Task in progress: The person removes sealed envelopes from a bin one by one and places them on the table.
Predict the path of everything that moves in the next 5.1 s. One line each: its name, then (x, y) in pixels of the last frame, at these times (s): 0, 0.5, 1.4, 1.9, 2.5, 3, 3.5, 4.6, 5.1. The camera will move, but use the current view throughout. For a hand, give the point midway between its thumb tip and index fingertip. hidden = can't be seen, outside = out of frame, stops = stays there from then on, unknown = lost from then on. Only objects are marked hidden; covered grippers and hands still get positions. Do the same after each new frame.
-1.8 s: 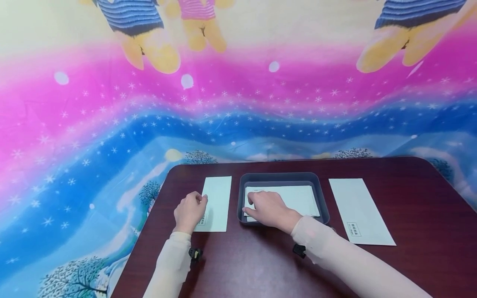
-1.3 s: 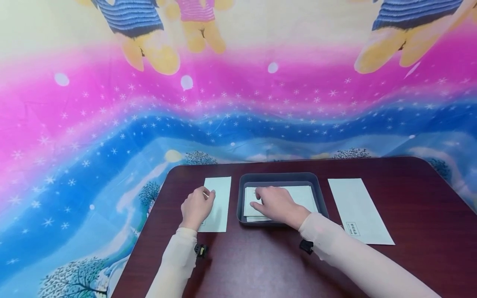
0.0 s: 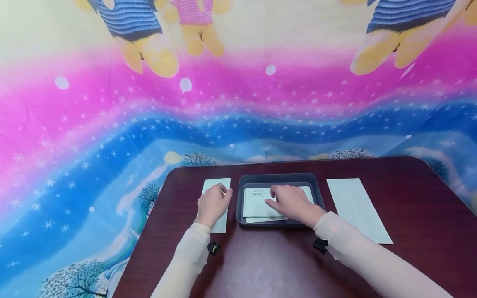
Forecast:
left hand: (232, 192) (238, 193) (248, 194) (255, 194) (260, 195) (262, 197) (264, 200) (266, 203) (266, 204)
right hand: (272, 202) (278, 201) (285, 199) (288, 196) (289, 195) (290, 194) (288, 196) (290, 196) (294, 192)

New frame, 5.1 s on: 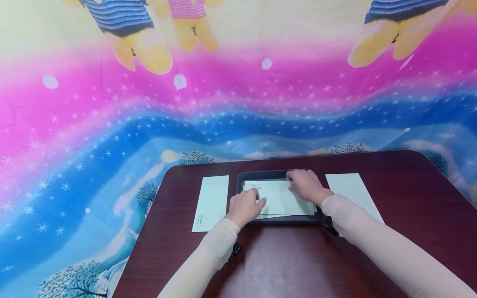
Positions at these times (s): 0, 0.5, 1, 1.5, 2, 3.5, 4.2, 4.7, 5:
pale green envelope: (278, 197) (278, 197) (278, 195) (278, 192) (280, 188) (302, 181) (313, 182) (321, 184) (328, 185)
left hand: (264, 200) (265, 200) (264, 199) (263, 199) (263, 198) (269, 193) (276, 192) (280, 193) (283, 195)
right hand: (292, 187) (292, 185) (293, 182) (292, 180) (293, 177) (322, 172) (336, 173) (345, 175) (352, 177)

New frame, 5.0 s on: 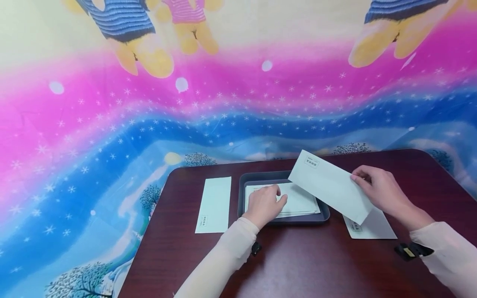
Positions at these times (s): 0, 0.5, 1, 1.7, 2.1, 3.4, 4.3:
pale green envelope: (330, 185) (342, 186) (351, 188) (363, 193) (364, 196) (367, 204) (362, 205)
left hand: (285, 196) (289, 197) (294, 197) (303, 200) (305, 200) (308, 203) (311, 204)
right hand: (355, 178) (367, 180) (378, 184) (387, 189) (387, 192) (395, 212) (391, 215)

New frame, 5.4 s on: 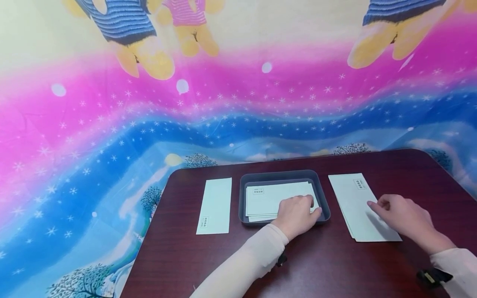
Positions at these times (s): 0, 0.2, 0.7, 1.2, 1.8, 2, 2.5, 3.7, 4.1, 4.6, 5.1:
left hand: (318, 210) (319, 211) (318, 212) (316, 209) (312, 208) (310, 207) (306, 206) (292, 203) (287, 201) (279, 195) (273, 189)
right hand: (376, 207) (372, 206) (367, 204) (363, 203) (354, 203) (352, 203) (347, 204) (327, 209) (319, 211) (310, 209) (302, 208)

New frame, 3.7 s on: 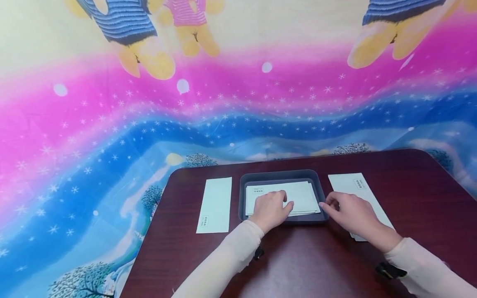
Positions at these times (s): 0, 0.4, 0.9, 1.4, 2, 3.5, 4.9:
pale green envelope: (279, 198) (279, 198) (279, 198) (279, 198) (279, 198) (277, 197) (278, 188)
left hand: (291, 203) (286, 200) (279, 195) (273, 188) (268, 191) (267, 190) (263, 177)
right hand: (327, 208) (319, 210) (309, 209) (302, 207) (297, 207) stops

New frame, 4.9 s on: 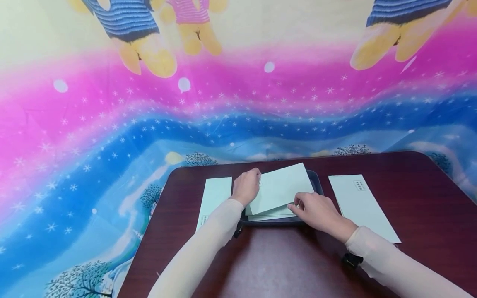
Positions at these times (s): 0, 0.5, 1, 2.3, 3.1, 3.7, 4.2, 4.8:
pale green envelope: (278, 189) (278, 187) (277, 185) (268, 178) (252, 178) (242, 180) (235, 182) (228, 186)
left hand: (263, 177) (262, 176) (258, 176) (248, 175) (233, 177) (223, 181) (215, 184) (208, 190)
right hand: (294, 208) (293, 207) (292, 206) (284, 202) (274, 200) (270, 200) (265, 201) (260, 204)

